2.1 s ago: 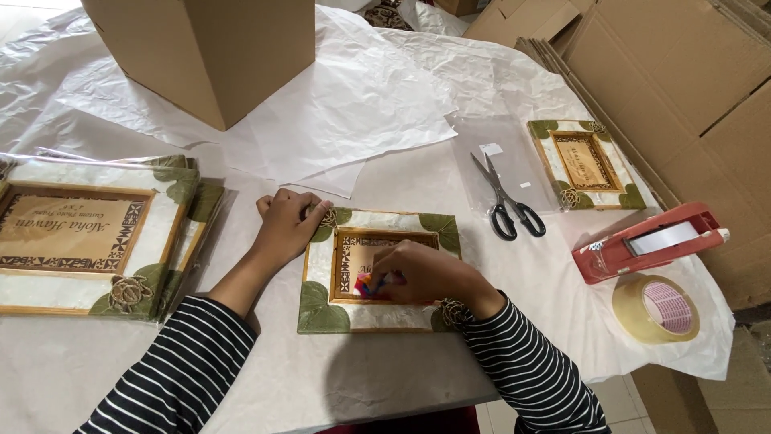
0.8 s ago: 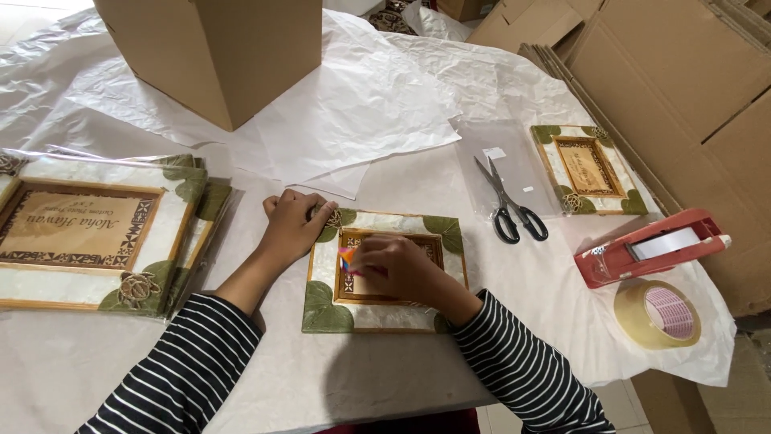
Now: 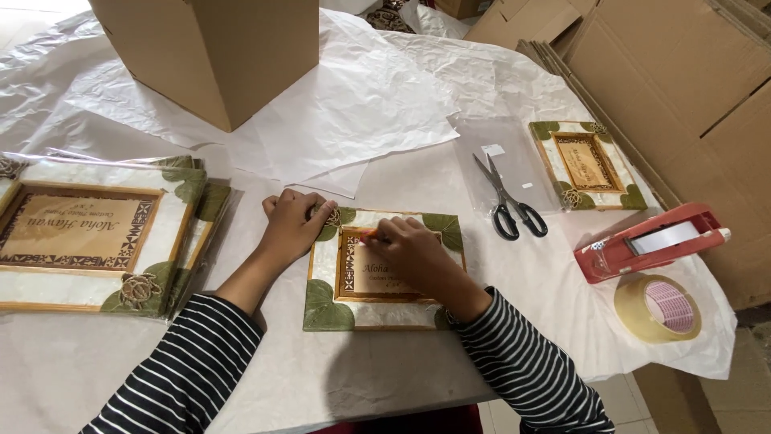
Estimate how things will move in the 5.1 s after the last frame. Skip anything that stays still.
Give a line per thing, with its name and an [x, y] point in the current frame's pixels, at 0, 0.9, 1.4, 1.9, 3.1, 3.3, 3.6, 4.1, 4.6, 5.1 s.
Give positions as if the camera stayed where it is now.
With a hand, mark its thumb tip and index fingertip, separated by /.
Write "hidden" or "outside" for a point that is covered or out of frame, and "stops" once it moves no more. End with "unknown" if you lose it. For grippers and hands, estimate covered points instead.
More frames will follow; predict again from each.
small multicolored cloth: [366, 240] [414, 287] [349, 284] [406, 286] [382, 266] [382, 270] [376, 263] [356, 250] [365, 253] [387, 287]
right hand: [375, 247]/[373, 248] [431, 293]/[421, 296] [360, 288]/[353, 290] [415, 285]/[406, 291] [392, 253]/[391, 267] [397, 273]/[394, 275] [388, 269]/[378, 265] [364, 254]/[357, 258] [375, 263]/[368, 266] [399, 292]/[388, 296]

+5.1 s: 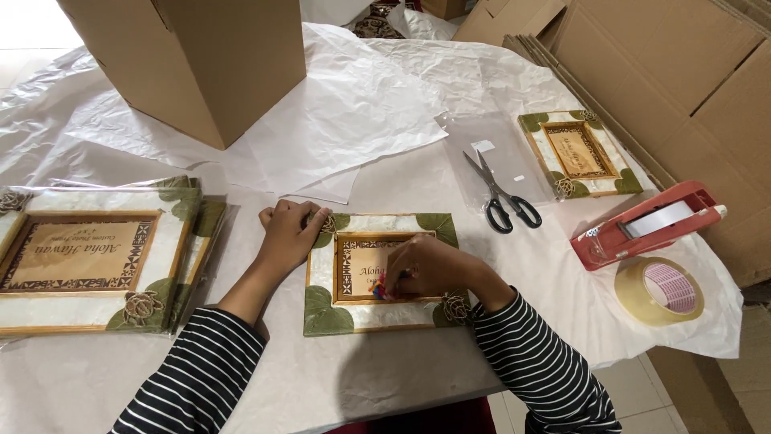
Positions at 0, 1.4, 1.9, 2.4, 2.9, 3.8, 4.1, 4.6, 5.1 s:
small multicolored cloth: [383, 288] [416, 287] [357, 289] [347, 280] [351, 246] [424, 266] [429, 282] [412, 290] [342, 294]
right hand: [395, 293]/[384, 298] [423, 294]/[413, 294] [368, 292]/[356, 295] [363, 280]/[348, 285] [359, 244]/[351, 246] [427, 261]/[416, 266] [431, 283]/[420, 286] [410, 287]/[399, 293] [351, 288]/[344, 294]

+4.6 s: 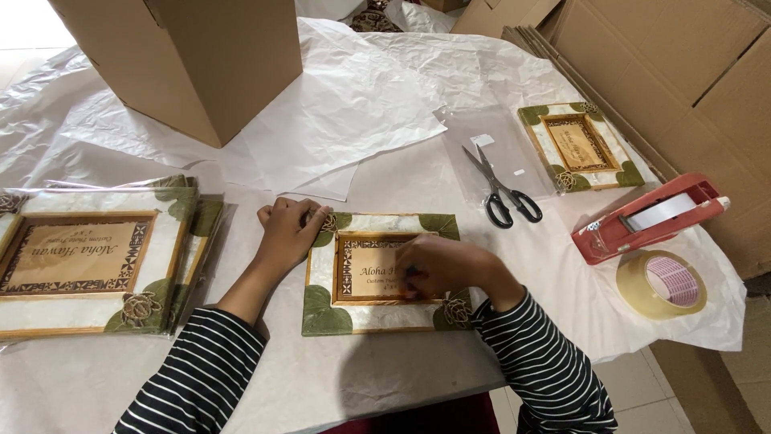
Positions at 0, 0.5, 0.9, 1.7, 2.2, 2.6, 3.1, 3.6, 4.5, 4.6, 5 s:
small multicolored cloth: [413, 287] [343, 292] [350, 257] [403, 248] [413, 269] [416, 275] [404, 252] [382, 277] [352, 249] [350, 246] [341, 245]
right hand: [411, 284]/[400, 291] [352, 286]/[345, 292] [361, 269]/[356, 257] [420, 249]/[400, 245] [408, 298]/[406, 266] [416, 289]/[405, 259] [413, 253]/[405, 251] [388, 285]/[377, 287] [358, 254]/[356, 258] [359, 251]/[357, 252] [345, 244]/[345, 246]

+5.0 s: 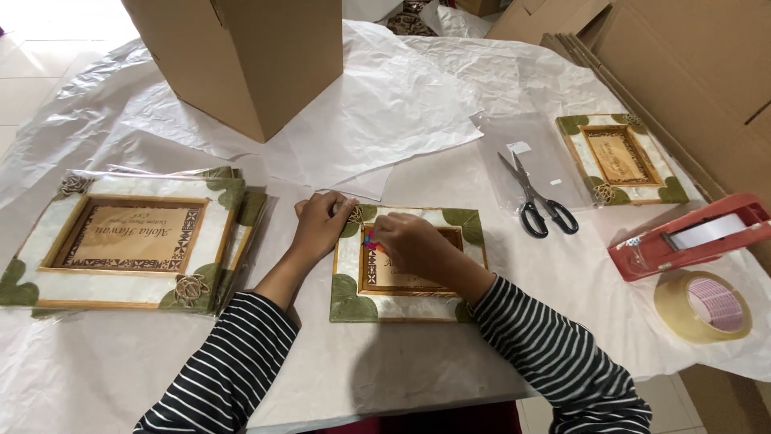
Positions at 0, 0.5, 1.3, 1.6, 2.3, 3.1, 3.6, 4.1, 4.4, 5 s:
small multicolored cloth: [373, 242] [386, 241] [450, 281] [387, 284] [440, 274] [419, 257] [432, 241] [382, 240] [388, 274] [406, 271]
right hand: [377, 242]/[377, 243] [393, 244]/[387, 244] [460, 288]/[448, 287] [386, 283]/[379, 281] [446, 272]/[429, 274] [421, 253]/[415, 257] [434, 240]/[430, 239] [386, 254]/[376, 246] [388, 285]/[382, 285] [410, 285]/[399, 285]

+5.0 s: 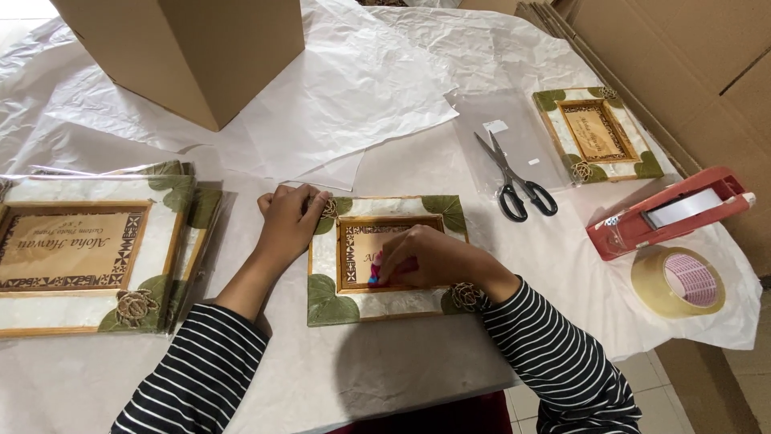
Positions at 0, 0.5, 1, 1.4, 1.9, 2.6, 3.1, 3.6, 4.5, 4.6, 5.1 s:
small multicolored cloth: [382, 270] [398, 248] [414, 245] [429, 272] [416, 227] [409, 272] [390, 233] [377, 254] [350, 235] [350, 235] [368, 260]
right hand: [387, 284]/[375, 286] [399, 252]/[387, 255] [417, 244]/[409, 247] [439, 277]/[426, 281] [423, 228]/[413, 229] [411, 276]/[397, 280] [392, 231]/[386, 233] [378, 256]/[374, 259] [356, 231]/[348, 229] [356, 232]/[348, 228] [372, 260]/[368, 268]

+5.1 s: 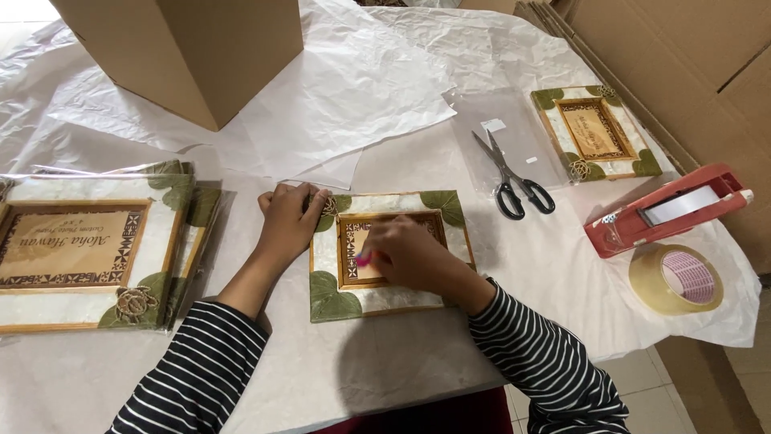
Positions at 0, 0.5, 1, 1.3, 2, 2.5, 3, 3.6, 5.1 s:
small multicolored cloth: [366, 258] [391, 259] [401, 227] [405, 250] [420, 260] [422, 234] [427, 265] [384, 271] [359, 242]
right hand: [370, 258]/[366, 266] [393, 264]/[386, 266] [404, 224]/[400, 223] [406, 249]/[398, 255] [422, 264]/[412, 265] [421, 231]/[417, 227] [433, 269]/[424, 268] [384, 278]/[379, 274] [361, 248]/[347, 237]

